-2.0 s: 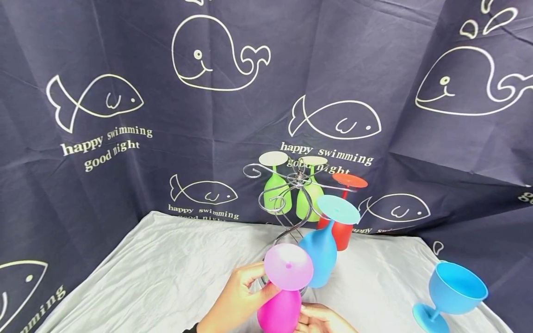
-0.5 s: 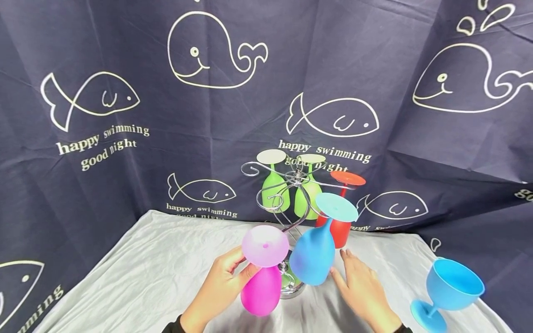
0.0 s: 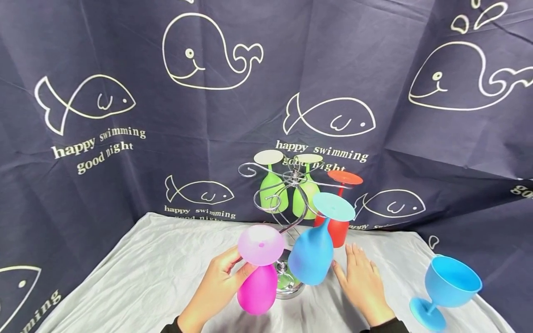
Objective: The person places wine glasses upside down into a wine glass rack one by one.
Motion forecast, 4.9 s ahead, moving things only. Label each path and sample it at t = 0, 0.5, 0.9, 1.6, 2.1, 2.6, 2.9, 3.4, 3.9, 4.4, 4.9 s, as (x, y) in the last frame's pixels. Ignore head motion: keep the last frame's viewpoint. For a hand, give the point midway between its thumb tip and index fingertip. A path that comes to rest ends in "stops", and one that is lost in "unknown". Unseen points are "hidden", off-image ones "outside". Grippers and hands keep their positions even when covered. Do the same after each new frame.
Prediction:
pink plastic wine glass: (259, 276) (257, 273) (239, 255) (242, 216) (254, 205) (253, 198) (249, 196) (249, 201) stops
left hand: (257, 258) (253, 257) (233, 240) (239, 201) (253, 189) (251, 182) (245, 180) (245, 187) (244, 190) (239, 196) (225, 224)

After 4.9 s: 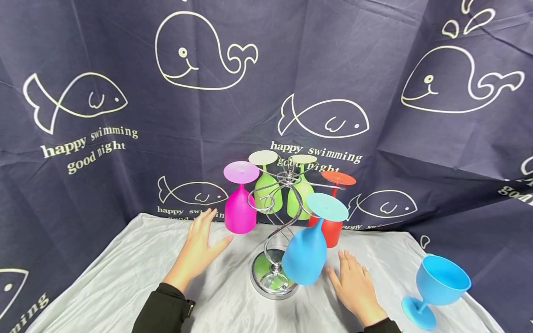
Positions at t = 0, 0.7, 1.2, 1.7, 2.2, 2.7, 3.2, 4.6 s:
blue plastic wine glass: (436, 290) (436, 290) (436, 290) (436, 290) (436, 290) (436, 290) (436, 290) (404, 266)
left hand: (219, 225) (217, 253) (217, 256) unknown

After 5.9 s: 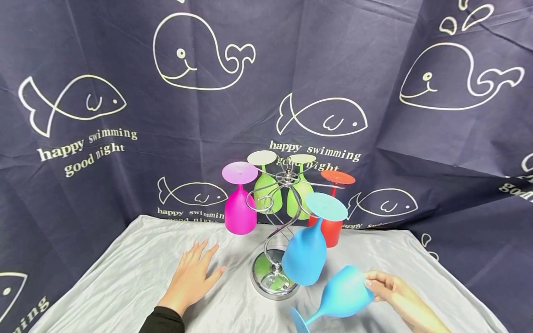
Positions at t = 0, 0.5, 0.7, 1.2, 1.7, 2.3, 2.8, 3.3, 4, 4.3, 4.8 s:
blue plastic wine glass: (337, 299) (311, 311) (299, 316) (287, 309) (283, 308) (281, 309) (277, 311) (275, 311) (271, 305) (269, 303) (265, 299)
left hand: (218, 260) (218, 258) (218, 259) (218, 261) (238, 277) (270, 300) (276, 301) (275, 302) (273, 295) (271, 293) (269, 286)

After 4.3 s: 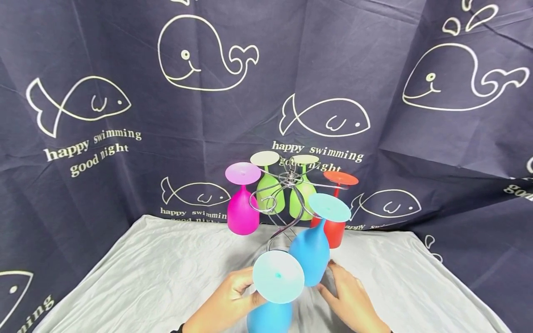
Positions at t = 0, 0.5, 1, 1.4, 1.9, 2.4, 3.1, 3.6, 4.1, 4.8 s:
blue plastic wine glass: (272, 302) (269, 299) (267, 296) (264, 293) (260, 282) (273, 258) (269, 231) (258, 233) (262, 236) (261, 236)
left hand: (274, 293) (272, 286) (269, 282) (264, 277) (262, 265) (279, 236) (267, 210) (256, 218) (262, 222) (253, 222)
right hand: (320, 275) (339, 262) stops

